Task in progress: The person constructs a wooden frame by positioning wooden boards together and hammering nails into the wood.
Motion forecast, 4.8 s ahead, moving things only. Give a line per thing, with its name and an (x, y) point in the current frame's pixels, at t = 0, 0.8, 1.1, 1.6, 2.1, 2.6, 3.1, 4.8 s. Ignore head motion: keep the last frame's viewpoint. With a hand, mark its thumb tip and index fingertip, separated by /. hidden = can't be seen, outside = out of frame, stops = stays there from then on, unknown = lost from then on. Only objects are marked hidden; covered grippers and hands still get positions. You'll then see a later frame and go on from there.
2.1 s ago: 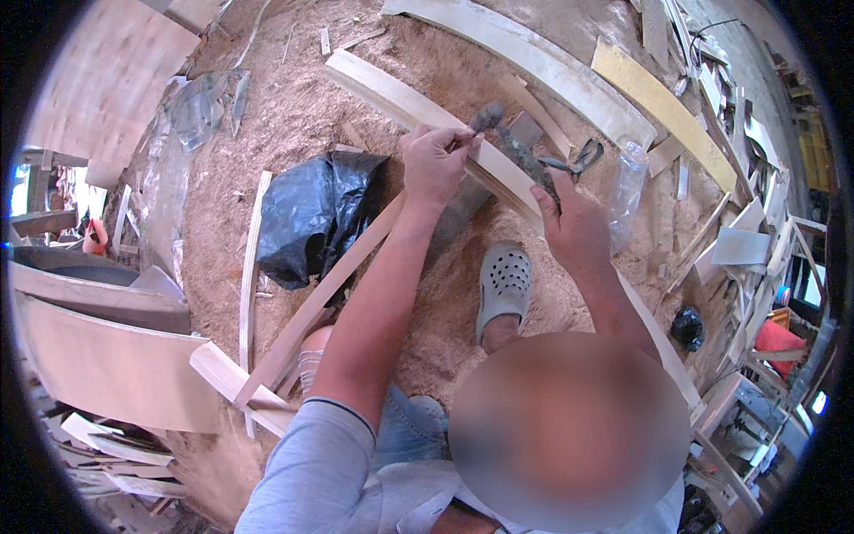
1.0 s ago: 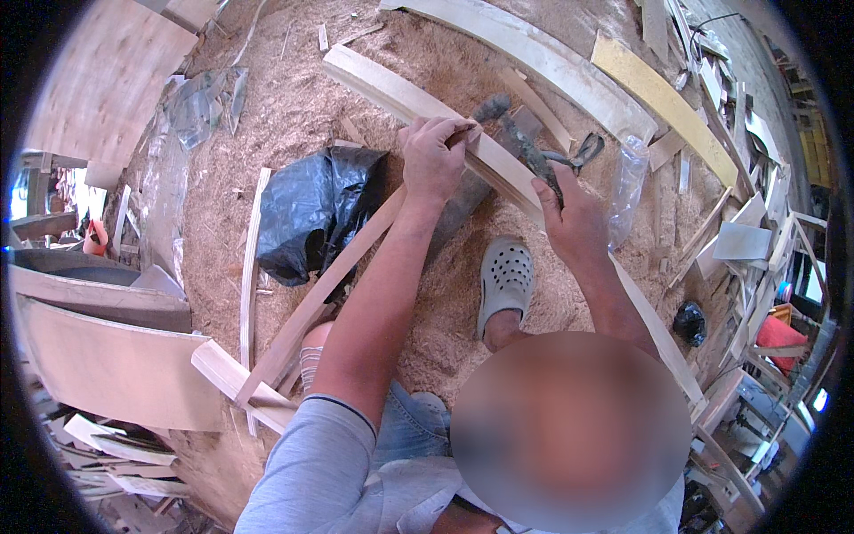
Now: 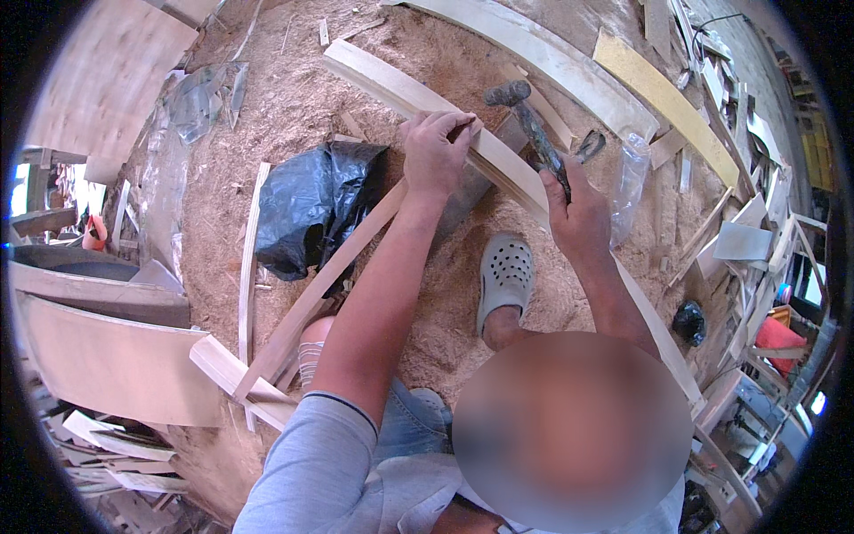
hammer with dark handle: (534, 131) (533, 130) (547, 120) (525, 133) (564, 136) (553, 144) (544, 149) (533, 152)
small metal nail: (471, 123) (472, 123) (474, 123) (468, 118) (342, 223) hidden hidden hidden
left hand: (477, 125)/(473, 119) (482, 126)/(474, 123) (481, 127)/(473, 123) (471, 123)/(466, 118) (331, 222)/(337, 206) (311, 228)/(309, 229) (305, 246)/(300, 242) (312, 205)/(309, 204)
right hand: (549, 175)/(559, 157) (544, 175)/(554, 158) (550, 170)/(561, 151) (541, 172)/(551, 162) (568, 181)/(562, 171) (558, 188)/(555, 182) (552, 191)/(552, 184) (542, 193)/(547, 185)

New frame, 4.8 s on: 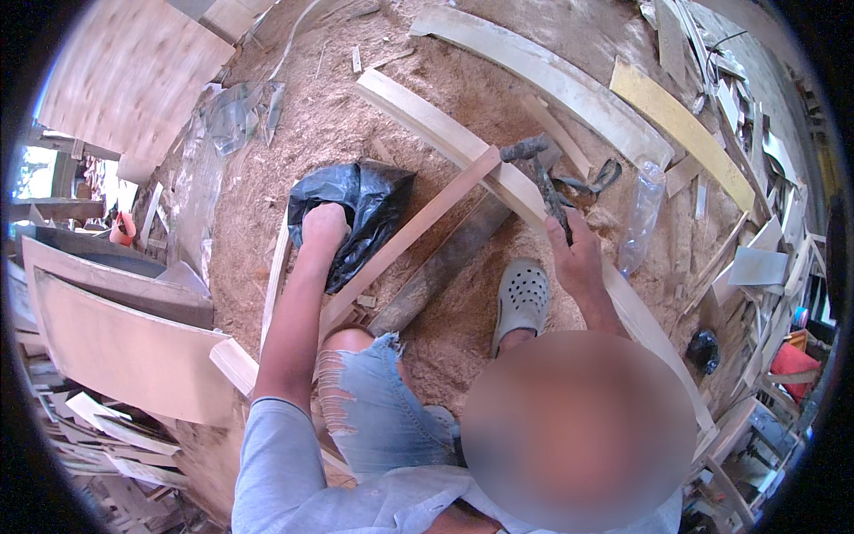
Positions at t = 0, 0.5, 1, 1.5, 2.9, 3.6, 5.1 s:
hammer with dark handle: (544, 182) (525, 171) (519, 171) (551, 165) (533, 171) (542, 170) (562, 164)
small metal nail: hidden (408, 230) (500, 229) (478, 157) (491, 154) (491, 154) (457, 138)
left hand: (337, 225)/(333, 224) (401, 232)/(398, 224) (496, 231)/(488, 220) (484, 156)/(479, 151) (495, 159)/(489, 152) (495, 159)/(489, 152) (466, 146)/(454, 137)
right hand: (552, 220)/(558, 213) (524, 221)/(530, 216) (502, 237)/(502, 237) (551, 209)/(556, 208) (549, 213)/(558, 181) (554, 211)/(565, 180) (567, 208)/(576, 187)

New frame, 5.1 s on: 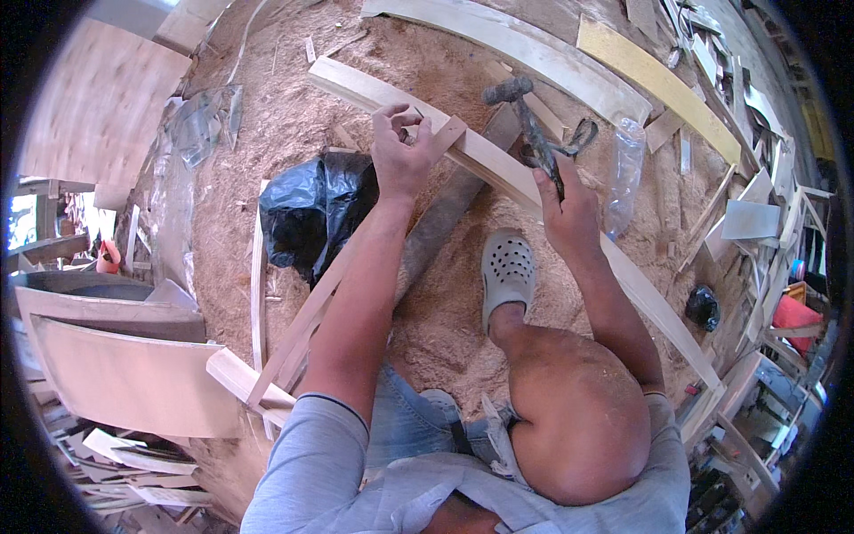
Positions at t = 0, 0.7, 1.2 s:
small metal nail: (418, 113) (443, 115) (450, 115)
left hand: (428, 120)/(415, 113) (439, 109)/(440, 103) (450, 116)/(451, 110)

